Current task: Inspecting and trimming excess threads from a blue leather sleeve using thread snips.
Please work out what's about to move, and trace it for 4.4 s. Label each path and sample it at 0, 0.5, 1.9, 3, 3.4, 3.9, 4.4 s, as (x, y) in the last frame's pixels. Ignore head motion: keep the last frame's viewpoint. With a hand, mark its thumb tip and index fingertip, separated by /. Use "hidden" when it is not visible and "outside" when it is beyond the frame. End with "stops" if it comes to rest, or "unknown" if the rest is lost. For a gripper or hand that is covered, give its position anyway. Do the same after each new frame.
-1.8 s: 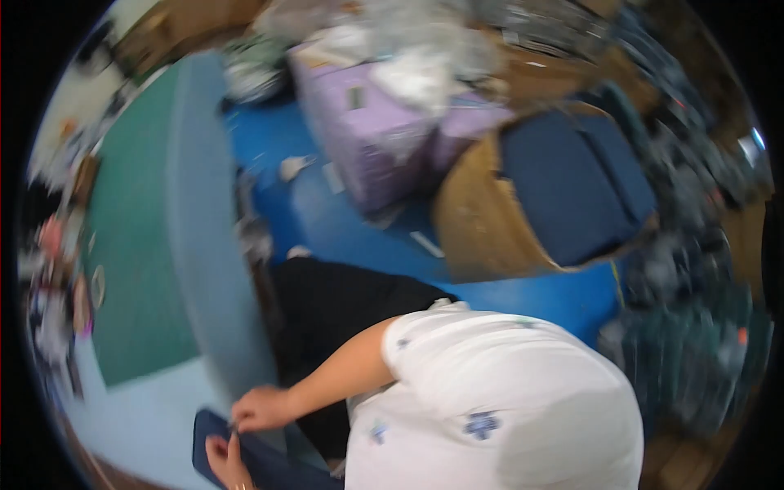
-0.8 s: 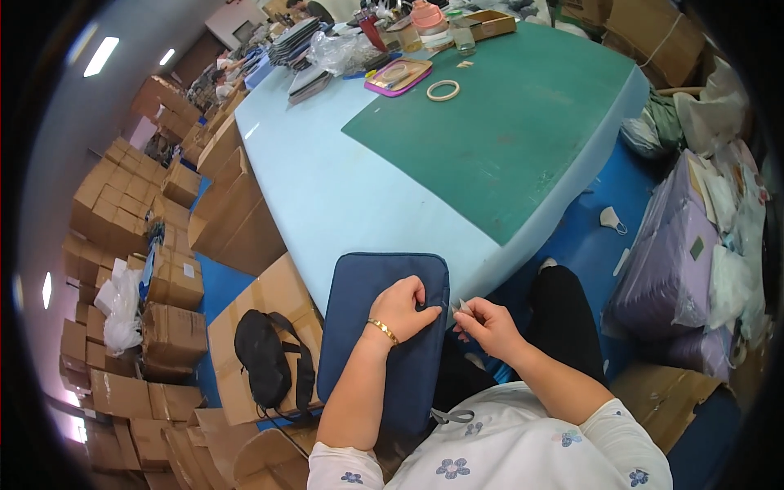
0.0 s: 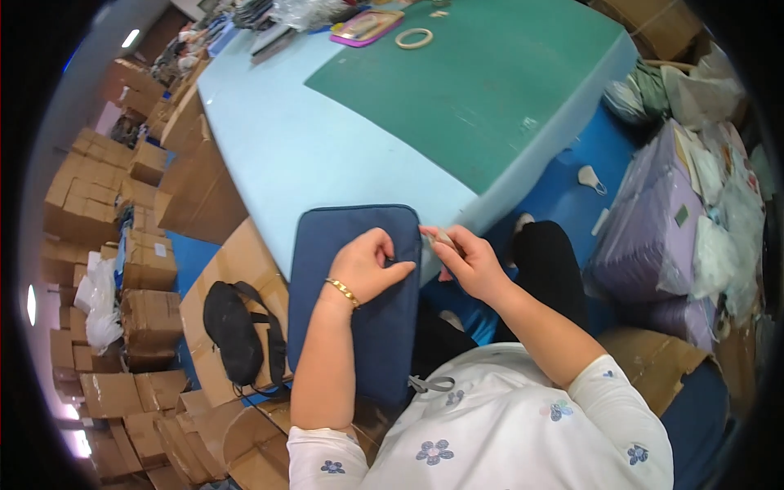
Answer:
metal thread snips: (439, 240) (447, 269) (425, 260) (425, 261) (431, 265) stops
right hand: (437, 247)/(425, 232) (441, 278)/(440, 269) (433, 270)/(440, 263) (430, 273)/(436, 265) (428, 274)/(435, 274) stops

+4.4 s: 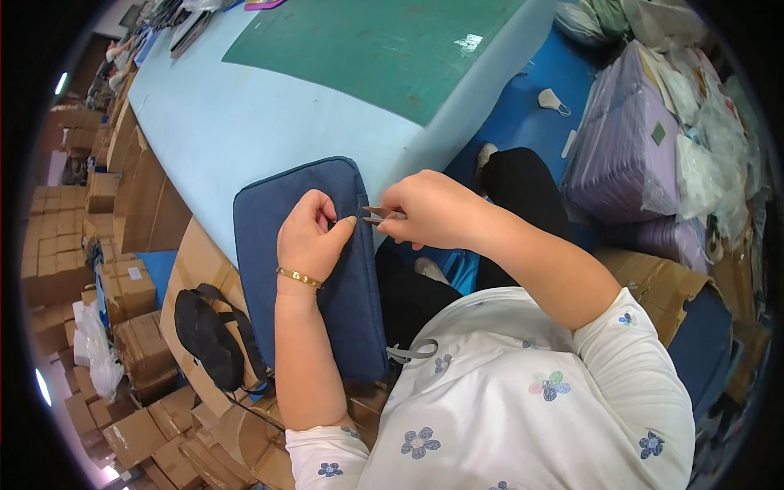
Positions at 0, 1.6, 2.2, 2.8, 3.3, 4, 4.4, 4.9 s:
metal thread snips: (385, 214) (377, 215) (377, 212) (384, 214) (383, 224) (384, 225) (376, 226) (374, 228)
right hand: (385, 230)/(396, 229) (386, 225)/(387, 215) (384, 222)/(384, 212) (380, 224)/(392, 231) (384, 234)/(398, 242) (382, 237)/(395, 238) (378, 240)/(387, 231) (377, 241)/(379, 234)

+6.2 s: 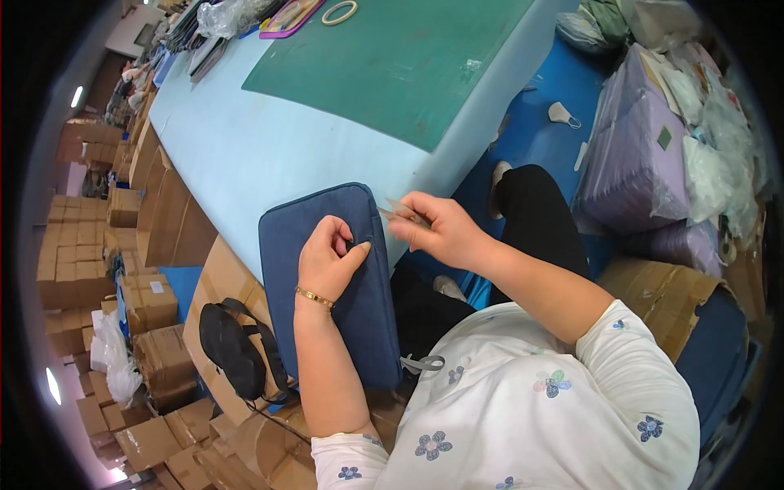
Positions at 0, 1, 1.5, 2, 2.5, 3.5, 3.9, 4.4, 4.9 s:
metal thread snips: (405, 216) (392, 219) (426, 178) (415, 240) (400, 249) (397, 246) (394, 242) (406, 243) (405, 245)
right hand: (393, 231)/(398, 224) (381, 235)/(392, 205) (416, 189)/(431, 165) (420, 254)/(416, 236) (400, 259)/(413, 257) (409, 253)/(413, 244) (409, 239)/(408, 234) (409, 253)/(412, 246) (406, 254)/(413, 254)

